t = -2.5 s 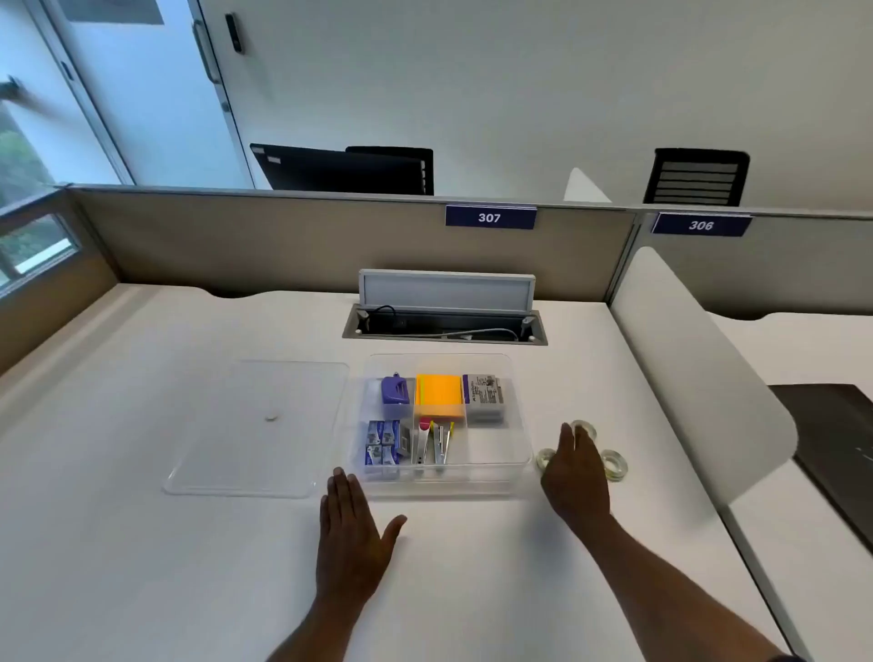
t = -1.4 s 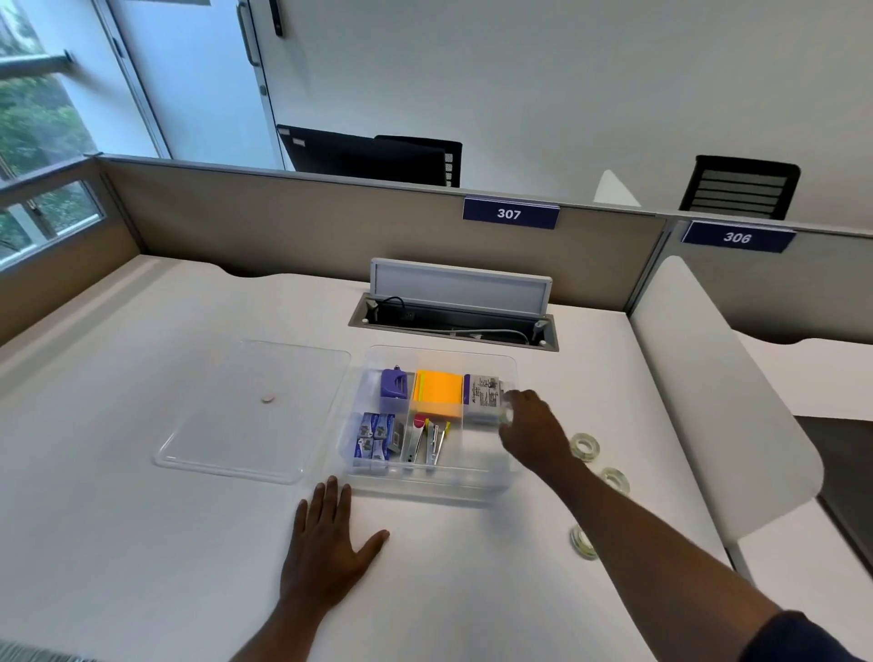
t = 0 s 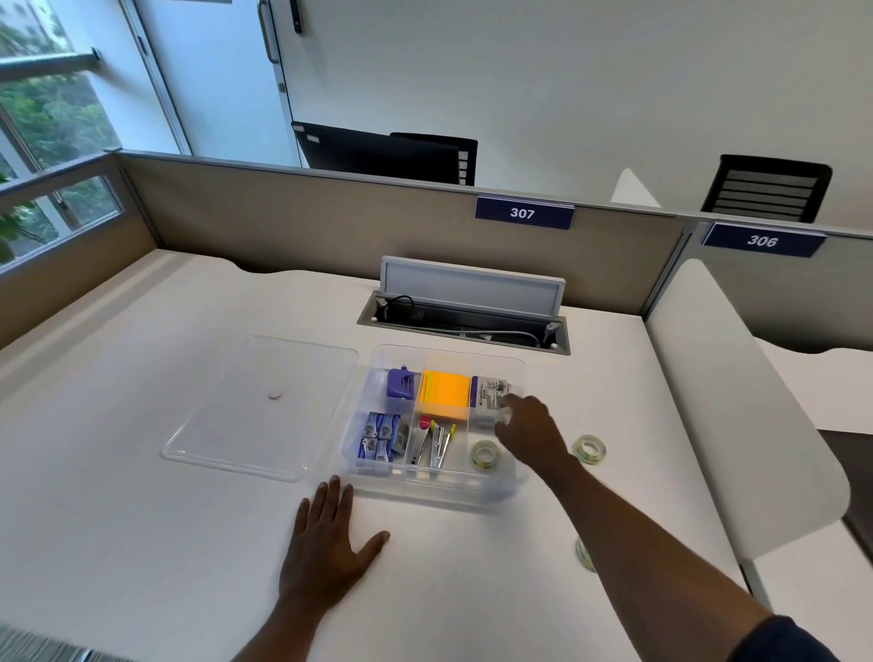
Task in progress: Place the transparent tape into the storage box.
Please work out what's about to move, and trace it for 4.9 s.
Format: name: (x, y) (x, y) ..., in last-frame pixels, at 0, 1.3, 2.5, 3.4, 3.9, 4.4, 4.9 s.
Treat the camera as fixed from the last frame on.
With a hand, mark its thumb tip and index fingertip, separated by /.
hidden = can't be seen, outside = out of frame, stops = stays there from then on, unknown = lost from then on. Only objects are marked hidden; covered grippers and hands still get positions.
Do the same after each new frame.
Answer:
transparent tape roll: (503, 415) (480, 438) stops
right hand: (504, 424)/(502, 409) (554, 469)/(563, 452) (572, 459)/(586, 444) (503, 446)/(497, 425) (489, 449)/(484, 436) stops

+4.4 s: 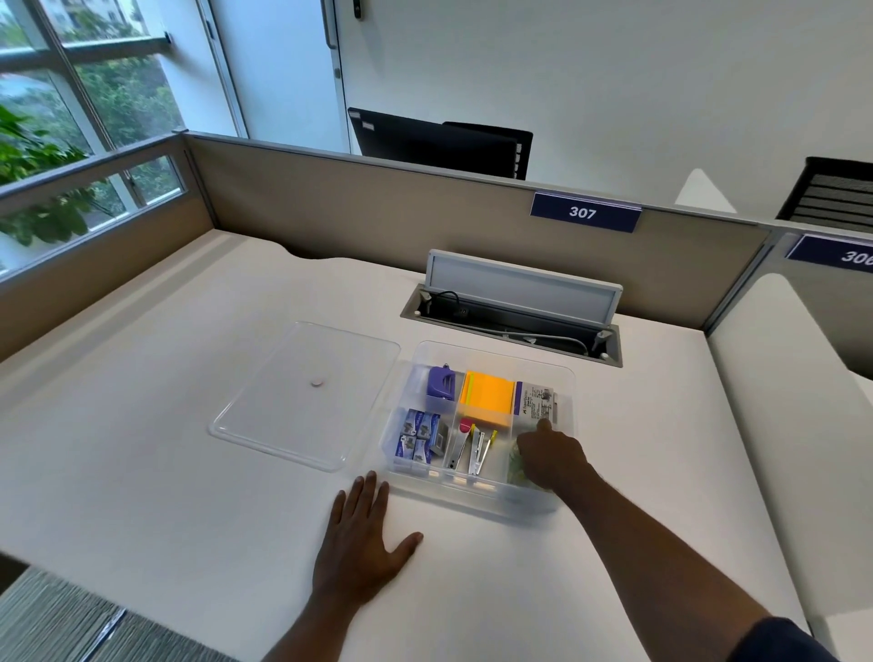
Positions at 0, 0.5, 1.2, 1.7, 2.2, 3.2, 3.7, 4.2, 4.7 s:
right hand: (525, 454)/(525, 444) (528, 455)/(525, 439) (531, 454)/(526, 436) (528, 453)/(532, 443) (532, 456)/(528, 444) (540, 440)/(547, 430) (526, 476)/(537, 457) (520, 467)/(533, 455) (529, 468)/(541, 456)

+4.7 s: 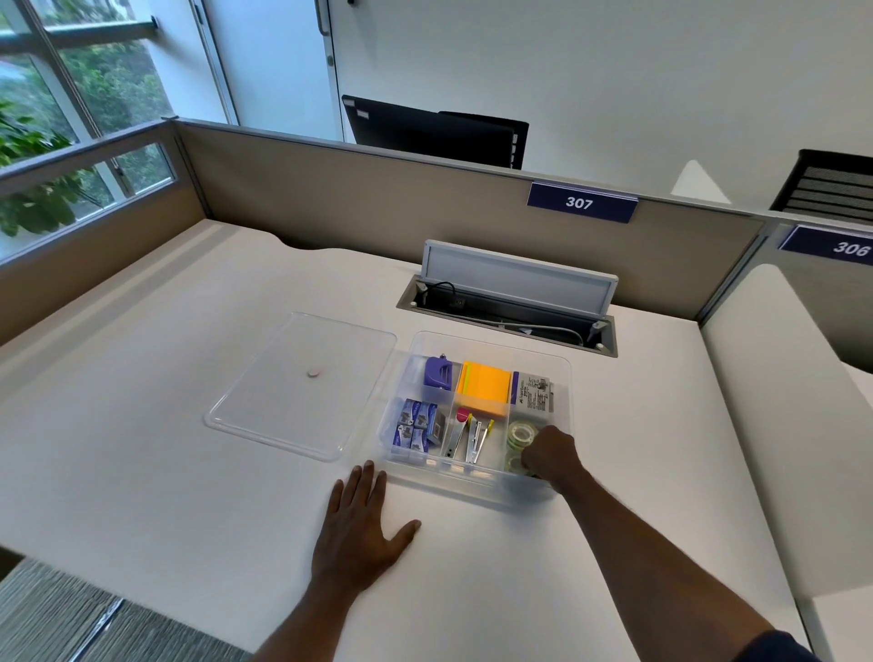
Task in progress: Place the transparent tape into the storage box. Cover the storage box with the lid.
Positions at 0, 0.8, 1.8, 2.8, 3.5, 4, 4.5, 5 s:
clear plastic lid: (306, 381) (306, 381) (290, 376) (312, 348) (471, 191) (510, 333) (494, 373) (484, 391)
left hand: (415, 519)/(380, 469) (415, 519)/(379, 468) (281, 410)/(279, 433) (253, 352)/(247, 374) (401, 198)/(402, 203) (459, 323)/(457, 302) (417, 366)/(411, 363) (397, 393)/(399, 380)
right hand: (526, 456)/(538, 444) (533, 450)/(530, 448) (359, 396)/(360, 399) (367, 363)/(362, 361) (588, 258)/(546, 270) (591, 359)/(581, 355) (573, 398)/(574, 393) (572, 414)/(572, 413)

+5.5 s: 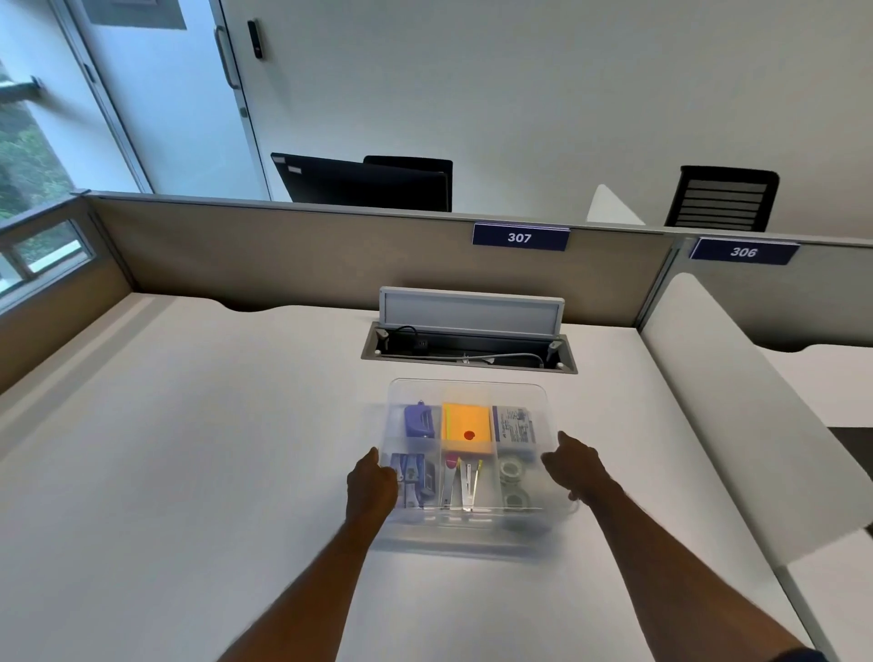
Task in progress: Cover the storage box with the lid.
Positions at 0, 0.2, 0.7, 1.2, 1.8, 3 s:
left hand: (383, 472)/(374, 452) (383, 472)/(374, 453) (380, 471)/(375, 456) (384, 472)/(378, 454) (380, 394)/(383, 415) (400, 374)/(382, 370)
right hand: (553, 458)/(555, 454) (549, 459)/(560, 442) (549, 467)/(564, 443) (547, 465)/(562, 441) (559, 401)/(559, 412) (521, 392)/(539, 375)

